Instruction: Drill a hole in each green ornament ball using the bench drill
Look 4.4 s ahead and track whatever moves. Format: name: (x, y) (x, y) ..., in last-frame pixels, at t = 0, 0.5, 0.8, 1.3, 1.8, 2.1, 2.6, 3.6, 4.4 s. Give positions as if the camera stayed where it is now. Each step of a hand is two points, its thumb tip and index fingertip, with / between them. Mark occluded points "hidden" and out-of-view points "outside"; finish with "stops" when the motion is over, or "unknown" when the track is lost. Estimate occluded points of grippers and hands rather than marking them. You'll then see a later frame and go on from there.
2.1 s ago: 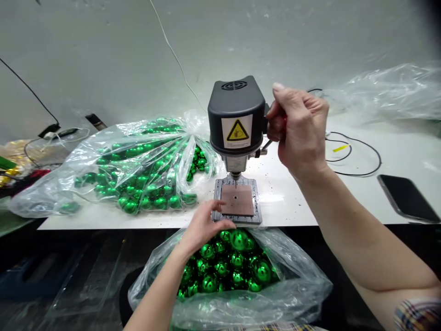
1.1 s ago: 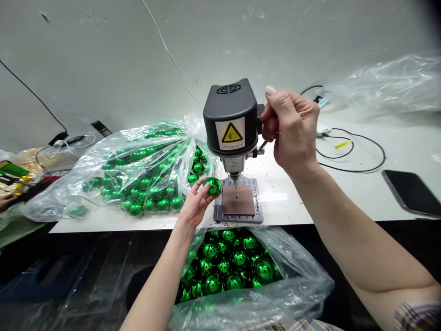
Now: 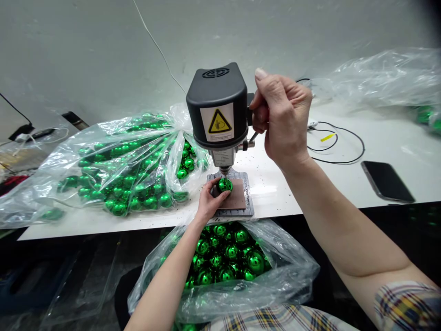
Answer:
drill feed lever with red knob: (257, 131) (259, 137) (255, 149) (254, 155) (256, 129) (255, 129) (258, 130) (260, 130) (259, 141)
shiny green ornament ball: (225, 187) (228, 188) (228, 188) (228, 188) (223, 221) hidden hidden hidden hidden
shiny green ornament ball: hidden hidden hidden hidden hidden (186, 160) (192, 168) (227, 188) (226, 190)
left hand: (230, 192)/(221, 180) (233, 195)/(225, 181) (234, 195)/(225, 180) (233, 195)/(224, 182) (221, 204)/(213, 199) (191, 167)/(194, 159) (189, 165)/(191, 158) (232, 194)/(224, 180) (233, 196)/(226, 178)
right hand: (266, 51)/(257, 110) (256, 86)/(257, 129) (259, 135)/(257, 169) (248, 175)/(263, 195) (258, 62)/(255, 108) (256, 70)/(255, 112) (263, 65)/(256, 114) (271, 57)/(257, 115) (256, 99)/(256, 141)

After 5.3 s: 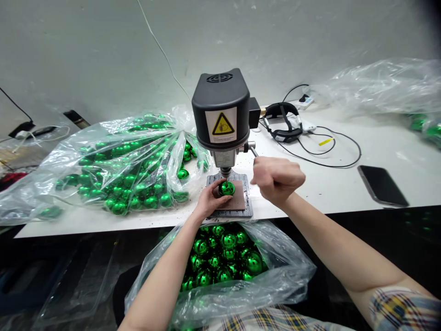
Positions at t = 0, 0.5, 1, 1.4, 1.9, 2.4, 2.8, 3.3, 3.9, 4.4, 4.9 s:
drill feed lever with red knob: (256, 156) (258, 135) (259, 135) (257, 135) (257, 136) (258, 135) (257, 135) (258, 136) (244, 130) (235, 125) (235, 125)
shiny green ornament ball: (227, 189) (204, 226) hidden hidden hidden hidden hidden hidden hidden hidden hidden
shiny green ornament ball: hidden hidden (188, 155) (205, 175) (212, 186) (222, 184) (227, 184) (232, 182) (356, 121) (356, 121) hidden
left hand: (232, 196)/(227, 179) (191, 168)/(194, 170) (196, 157)/(192, 151) (197, 170)/(205, 173) (211, 190)/(206, 181) (222, 192)/(217, 174) (227, 192)/(220, 178) (226, 192)/(221, 180) (277, 211)/(284, 207) (259, 235)/(271, 234) (255, 234)/(261, 233)
right hand: (250, 167)/(261, 189) (258, 78)/(257, 119) (263, 71)/(256, 119) (267, 68)/(257, 120) (267, 71)/(258, 122) (279, 68)/(260, 124) (276, 69)/(261, 125) (277, 69)/(261, 125) (272, 73)/(260, 119) (303, 107)/(304, 110) unknown

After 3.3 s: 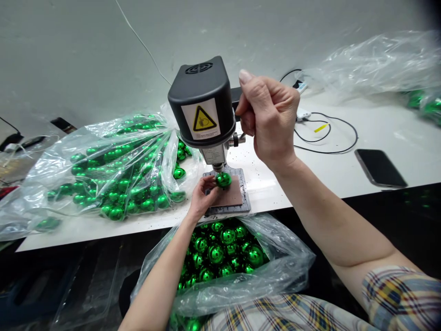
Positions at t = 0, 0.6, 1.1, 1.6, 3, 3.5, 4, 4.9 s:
drill feed lever with red knob: (246, 130) (232, 124) (225, 120) (225, 120) (243, 119) (247, 108) (249, 115) (253, 130)
shiny green ornament ball: (223, 180) (343, 105) (343, 105) hidden (212, 183) (211, 183) (221, 185) (221, 186)
left hand: (222, 189)/(215, 177) (274, 204)/(281, 200) (257, 230)/(269, 228) (253, 229)/(259, 228) (211, 181)/(203, 180) (211, 182)/(206, 176) (226, 190)/(219, 177) (231, 192)/(221, 179)
right hand: (251, 53)/(244, 118) (246, 57)/(242, 111) (295, 95)/(296, 98) unknown

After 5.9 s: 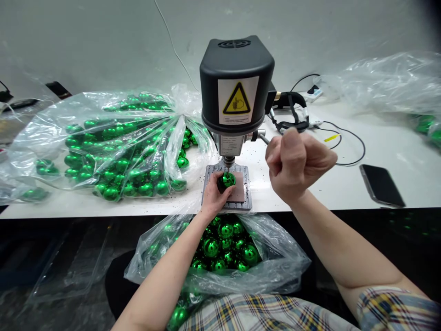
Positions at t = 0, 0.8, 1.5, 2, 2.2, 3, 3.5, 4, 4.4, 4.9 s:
drill feed lever with red knob: (270, 144) (274, 118) (277, 117) (278, 120) (278, 120) (273, 139) (270, 147) (276, 114) stops
shiny green ornament ball: (229, 180) (215, 206) hidden hidden hidden hidden hidden hidden hidden hidden
shiny green ornament ball: hidden hidden (202, 157) (221, 176) (225, 178) (227, 181) (227, 181) (210, 214) hidden hidden
shiny green ornament ball: hidden hidden hidden hidden hidden hidden hidden (188, 157) (188, 153) (212, 168)
left hand: (233, 186)/(223, 174) (217, 189)/(208, 184) (200, 152)/(198, 147) (221, 174)/(218, 168) (228, 179)/(223, 169) (232, 185)/(224, 174) (232, 184)/(224, 174) (211, 188)/(209, 183) (192, 158)/(194, 149) (209, 166)/(211, 165)
right hand: (283, 137)/(274, 168) (290, 35)/(279, 93) (298, 32)/(278, 97) (301, 28)/(279, 98) (297, 35)/(276, 99) (285, 118)/(275, 157) (265, 161)/(272, 185) (288, 23)/(280, 84) (289, 30)/(280, 87) (300, 11)/(276, 84)

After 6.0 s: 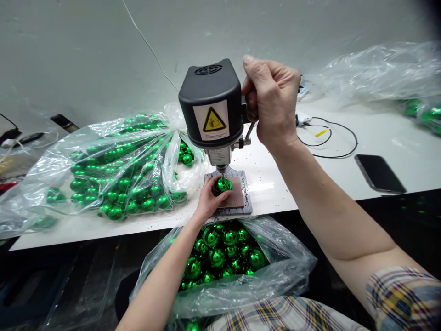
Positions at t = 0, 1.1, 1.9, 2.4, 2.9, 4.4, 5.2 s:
drill feed lever with red knob: (252, 123) (252, 134) (252, 154) (249, 125) (248, 124) (252, 126) (251, 153)
shiny green ornament ball: (223, 187) (226, 186) (227, 186) (199, 227) hidden hidden hidden
shiny green ornament ball: hidden hidden hidden (184, 159) (184, 156) (225, 187) (224, 187)
left hand: (230, 191)/(223, 176) (233, 191)/(222, 178) (233, 191)/(222, 177) (195, 179)/(195, 180) (192, 158)/(185, 150) (231, 193)/(223, 178) (231, 194)/(222, 179)
right hand: (249, 28)/(246, 96) (251, 74)/(250, 124) (247, 156)/(258, 182) (241, 58)/(248, 102) (240, 62)/(247, 104) (246, 50)/(251, 105) (246, 169)/(261, 191)

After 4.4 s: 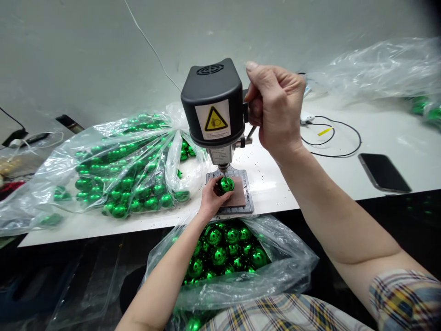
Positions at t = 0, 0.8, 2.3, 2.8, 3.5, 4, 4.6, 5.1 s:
drill feed lever with red knob: (254, 125) (252, 152) (250, 123) (252, 127) (253, 126) (250, 146) (252, 154) (249, 128)
shiny green ornament ball: (226, 186) (226, 186) (206, 281) stops
shiny green ornament ball: hidden hidden (177, 151) (203, 174) (226, 187) (226, 187) (226, 187) (212, 223)
left hand: (232, 192)/(224, 177) (232, 193)/(224, 178) (189, 151)/(183, 148) (201, 170)/(197, 166) (232, 194)/(223, 179) (232, 194)/(223, 179) (232, 193)/(223, 179) (191, 177)/(190, 180)
right hand: (248, 50)/(252, 104) (247, 168)/(262, 190) (243, 63)/(248, 105) (243, 53)/(249, 106) (249, 51)/(251, 110) (251, 144)/(257, 174) (244, 164)/(261, 185) (246, 69)/(251, 114)

